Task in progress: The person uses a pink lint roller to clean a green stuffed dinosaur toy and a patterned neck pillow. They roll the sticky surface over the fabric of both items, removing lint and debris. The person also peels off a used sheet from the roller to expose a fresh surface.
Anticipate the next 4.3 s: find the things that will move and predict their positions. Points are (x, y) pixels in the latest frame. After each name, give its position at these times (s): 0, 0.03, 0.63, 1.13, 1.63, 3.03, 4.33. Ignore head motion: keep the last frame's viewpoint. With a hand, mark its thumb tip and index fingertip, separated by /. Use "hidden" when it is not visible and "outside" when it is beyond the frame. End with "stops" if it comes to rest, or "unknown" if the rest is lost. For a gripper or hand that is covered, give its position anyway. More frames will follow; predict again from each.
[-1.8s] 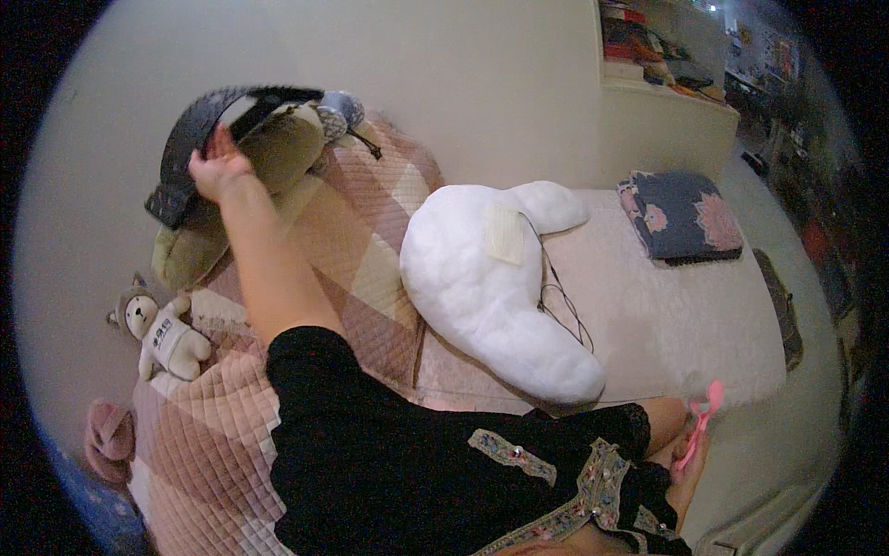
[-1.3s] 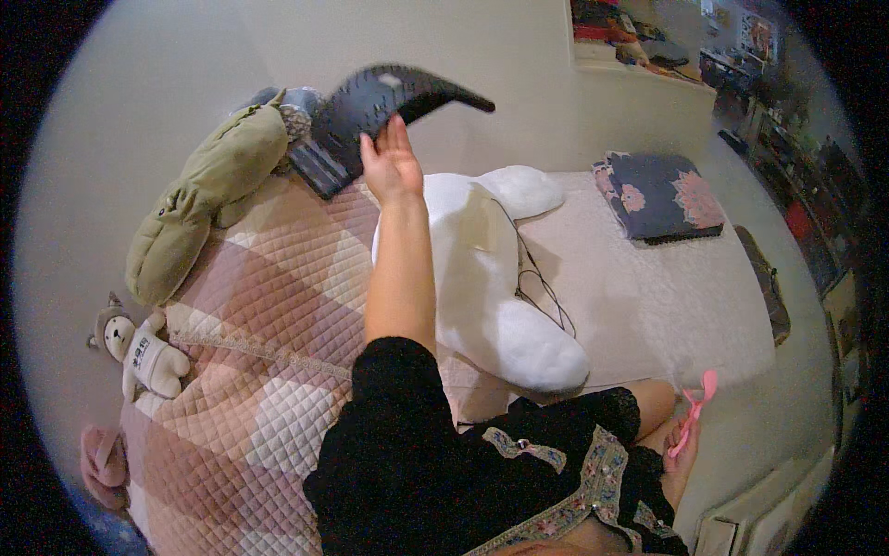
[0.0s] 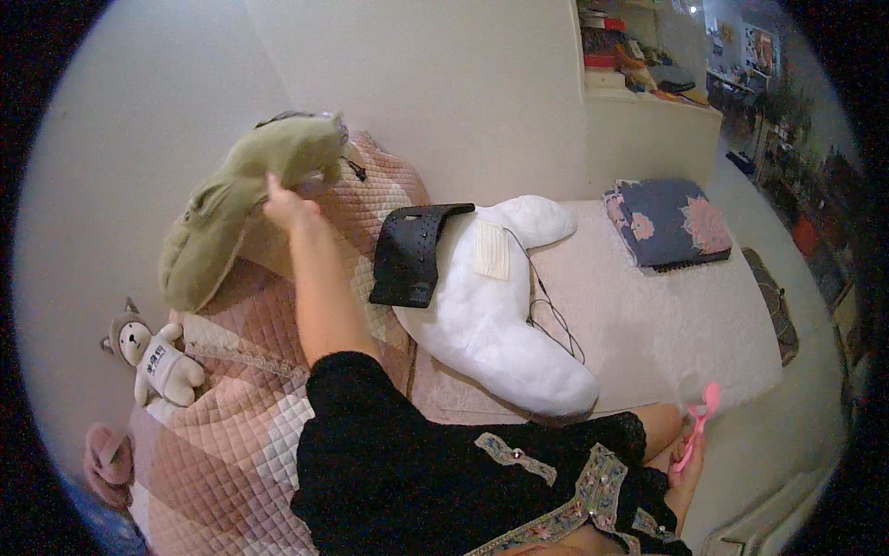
green stuffed dinosaur: (239, 195) (257, 184) (688, 314) (654, 397) (655, 401) (666, 394) (671, 438)
pink lint roller: (699, 416) (702, 418) (735, 458) (737, 441) (648, 375) (742, 420) (728, 521)
left hand: (273, 172)/(283, 176) (285, 168)/(296, 170) (663, 286)/(670, 284) (675, 361)/(680, 347) (601, 410)/(620, 354) (639, 410)/(667, 355) (658, 456)/(668, 443)
right hand: (702, 434)/(698, 426) (704, 435)/(700, 426) (726, 472)/(727, 461) (721, 469)/(732, 459) (666, 388)/(671, 371) (749, 442)/(757, 431) (726, 543)/(736, 539)

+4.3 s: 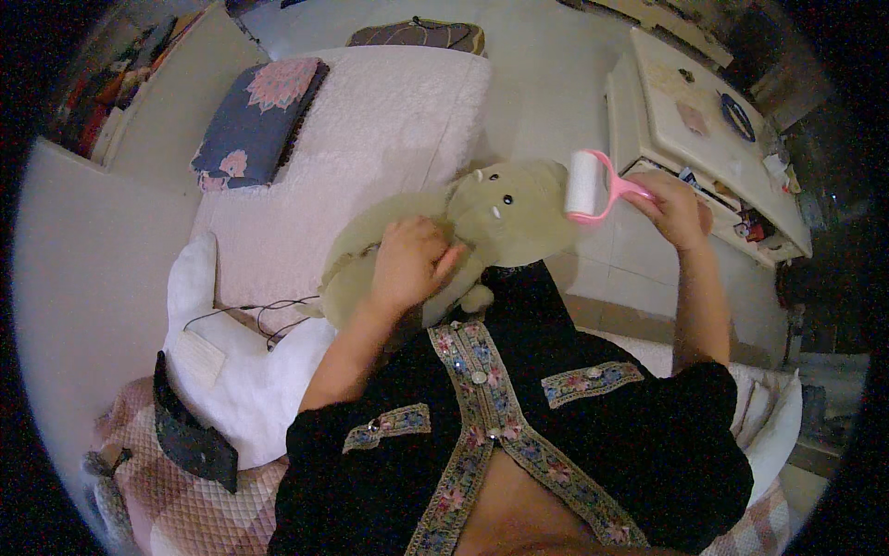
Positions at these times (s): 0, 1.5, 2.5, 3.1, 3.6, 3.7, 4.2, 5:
green stuffed dinosaur: (447, 236) (458, 244) (437, 250) (441, 243) (450, 237) (451, 237) (438, 237) (449, 213)
pink lint roller: (600, 188) (634, 210) (499, 222) (604, 201) (602, 232) (609, 205) (578, 263) (505, 127)
left hand: (460, 261)/(450, 243) (488, 284)/(508, 249) (462, 205)/(462, 200) (459, 205)/(461, 205) (463, 216)/(462, 209) (467, 228)/(465, 207) (464, 243)/(455, 199) (415, 222)/(420, 210)
right hand: (629, 198)/(632, 184) (655, 218)/(661, 208) (532, 235)/(528, 211) (623, 232)/(631, 212) (621, 243)/(622, 238) (628, 223)/(623, 225) (604, 276)/(601, 282) (549, 155)/(550, 117)

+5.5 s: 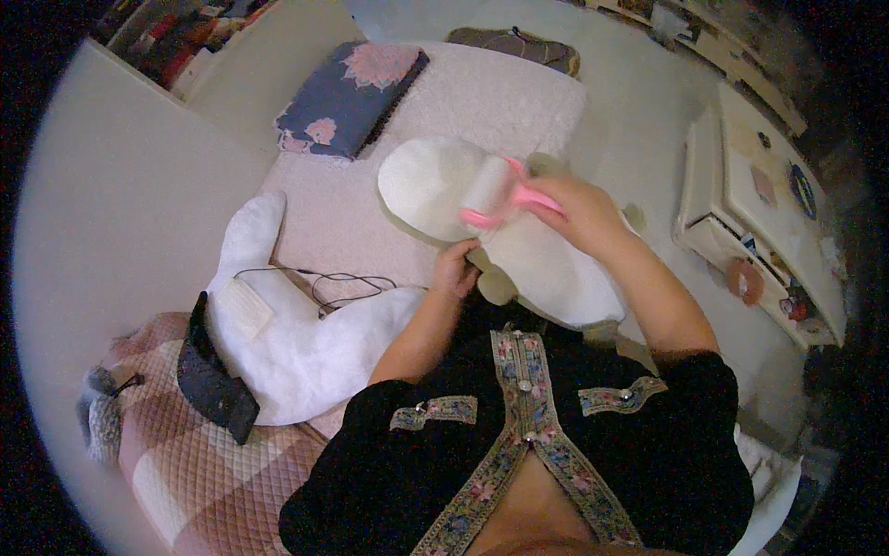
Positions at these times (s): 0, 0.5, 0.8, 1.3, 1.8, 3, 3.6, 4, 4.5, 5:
green stuffed dinosaur: (506, 236) (513, 234) (503, 234) (516, 237) (526, 237) (523, 251) (532, 252) (531, 250) (548, 250) (543, 235)
pink lint roller: (503, 195) (679, 293) (522, 243) (653, 290) (598, 254) (615, 251) (675, 255) (673, 247) (621, 207) (672, 267)
left hand: (473, 238)/(479, 235) (462, 234)/(469, 227) (459, 232)/(460, 219) (454, 238)/(460, 235) (478, 257)/(470, 220) (536, 315)/(537, 290) (533, 224)/(540, 160) (519, 211)/(510, 180) (531, 279)/(548, 255) (530, 265)/(538, 246)
right hand: (532, 210)/(528, 184) (701, 317)/(705, 293) (559, 266)/(550, 236) (678, 310)/(677, 286) (632, 275)/(632, 246) (642, 266)/(640, 248) (696, 283)/(699, 262) (694, 279)/(701, 256) (660, 238)/(660, 202) (695, 287)/(698, 265)

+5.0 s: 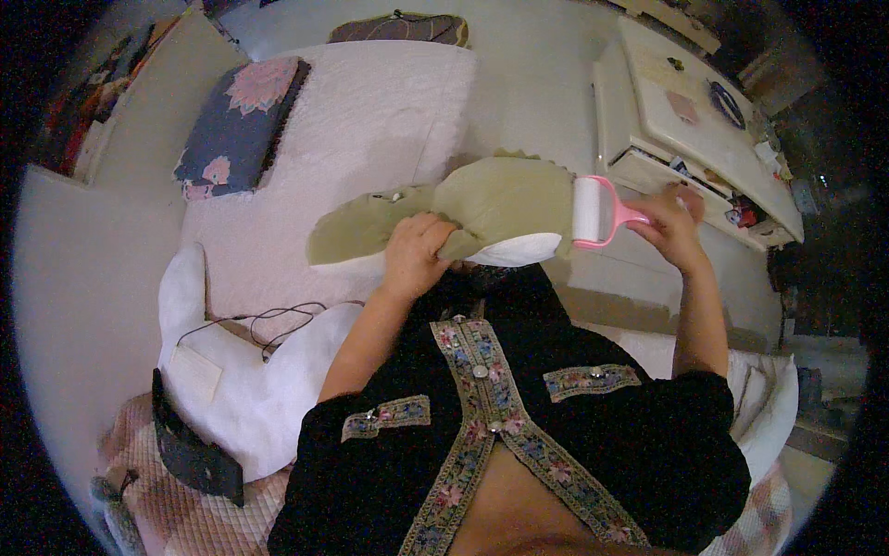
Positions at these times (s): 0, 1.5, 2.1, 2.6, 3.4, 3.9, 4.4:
green stuffed dinosaur: (456, 215) (454, 235) (456, 233) (447, 256) (478, 247) (487, 252) (457, 230)
pink lint roller: (603, 213) (483, 199) (489, 141) (423, 216) (571, 149) (602, 228) (611, 211)
left hand: (451, 250)/(453, 229) (351, 271)/(337, 255) (347, 263)/(330, 242) (425, 287)/(410, 272) (477, 279)/(462, 234) (482, 285)/(483, 250) (430, 223)/(432, 209)
right hand: (633, 227)/(631, 203) (519, 189)/(496, 171) (528, 119)/(520, 107) (440, 202)/(436, 188) (614, 153)/(601, 138) (628, 224)/(621, 215) (649, 238)/(647, 208)

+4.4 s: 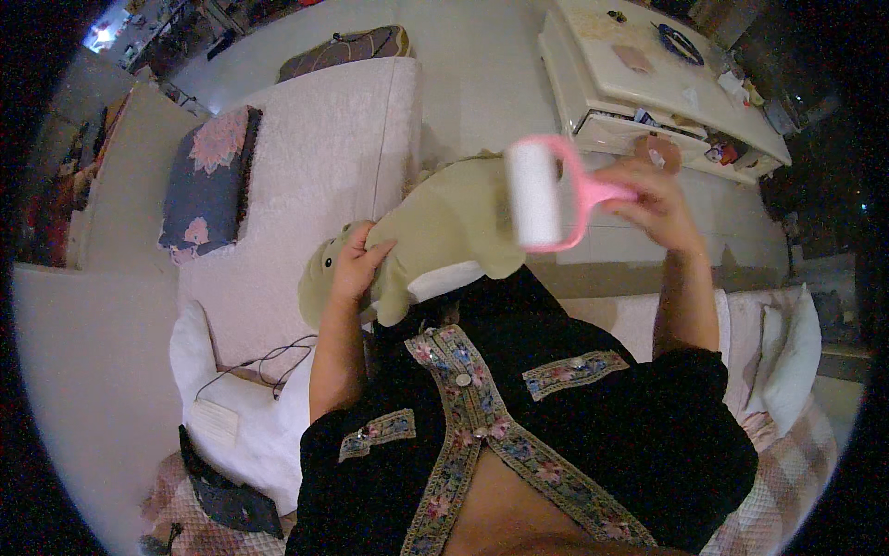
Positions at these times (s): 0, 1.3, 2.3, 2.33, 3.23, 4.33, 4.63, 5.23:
green stuffed dinosaur: (420, 243) (394, 222) (271, 170) (269, 172) (354, 247) (360, 248) (372, 244) (373, 244)
pink lint roller: (558, 193) (558, 149) (530, 163) (528, 163) (280, 162) (479, 216) (293, 196) (439, 261)
left hand: (392, 243)/(391, 229) (337, 225)/(347, 218) (247, 215)/(261, 192) (255, 221)/(269, 199) (323, 281)/(291, 276) (346, 266)/(314, 250) (332, 276)/(310, 268) (336, 283)/(323, 274)
right hand: (606, 211)/(597, 180) (584, 172)/(582, 156) (557, 183)/(540, 200) (556, 182)/(539, 200) (319, 164)/(306, 139) (524, 213)/(504, 191) (324, 195)/(312, 173) (485, 267)/(461, 243)

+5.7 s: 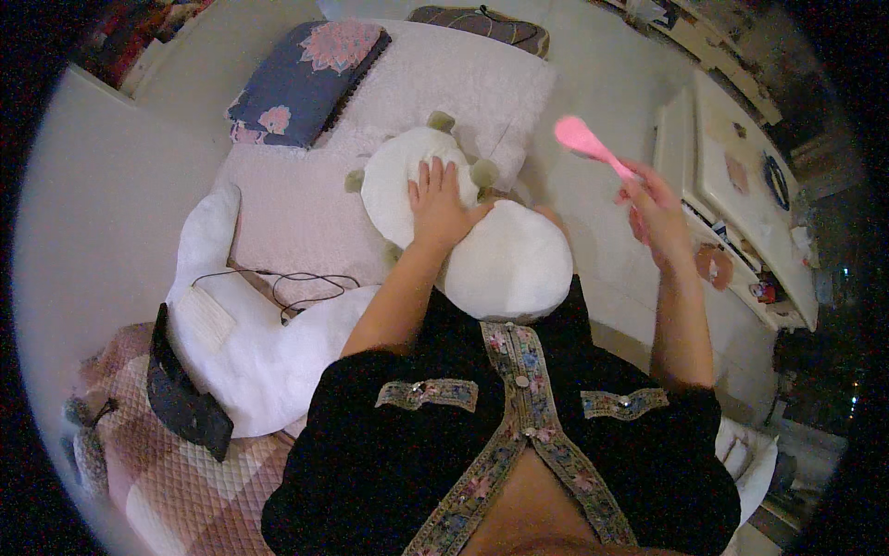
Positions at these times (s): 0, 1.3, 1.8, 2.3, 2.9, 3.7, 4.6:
green stuffed dinosaur: (465, 222) (464, 226) (452, 232) (451, 213) (423, 202) (449, 214) (478, 220)
pink lint roller: (589, 145) (576, 233) (472, 209) (623, 264) (514, 127) (501, 197) (678, 212)
left hand: (486, 206)/(449, 162) (488, 185)/(470, 155) (429, 185)/(427, 182) (379, 141)/(391, 135) (352, 199)/(377, 180) (477, 246)/(477, 243) (536, 268)/(544, 261)
right hand: (624, 179)/(618, 163) (616, 234)/(604, 218) (501, 216)/(498, 199) (662, 270)/(648, 253) (554, 160)/(550, 126) (542, 229)/(537, 197) (696, 253)/(703, 228)

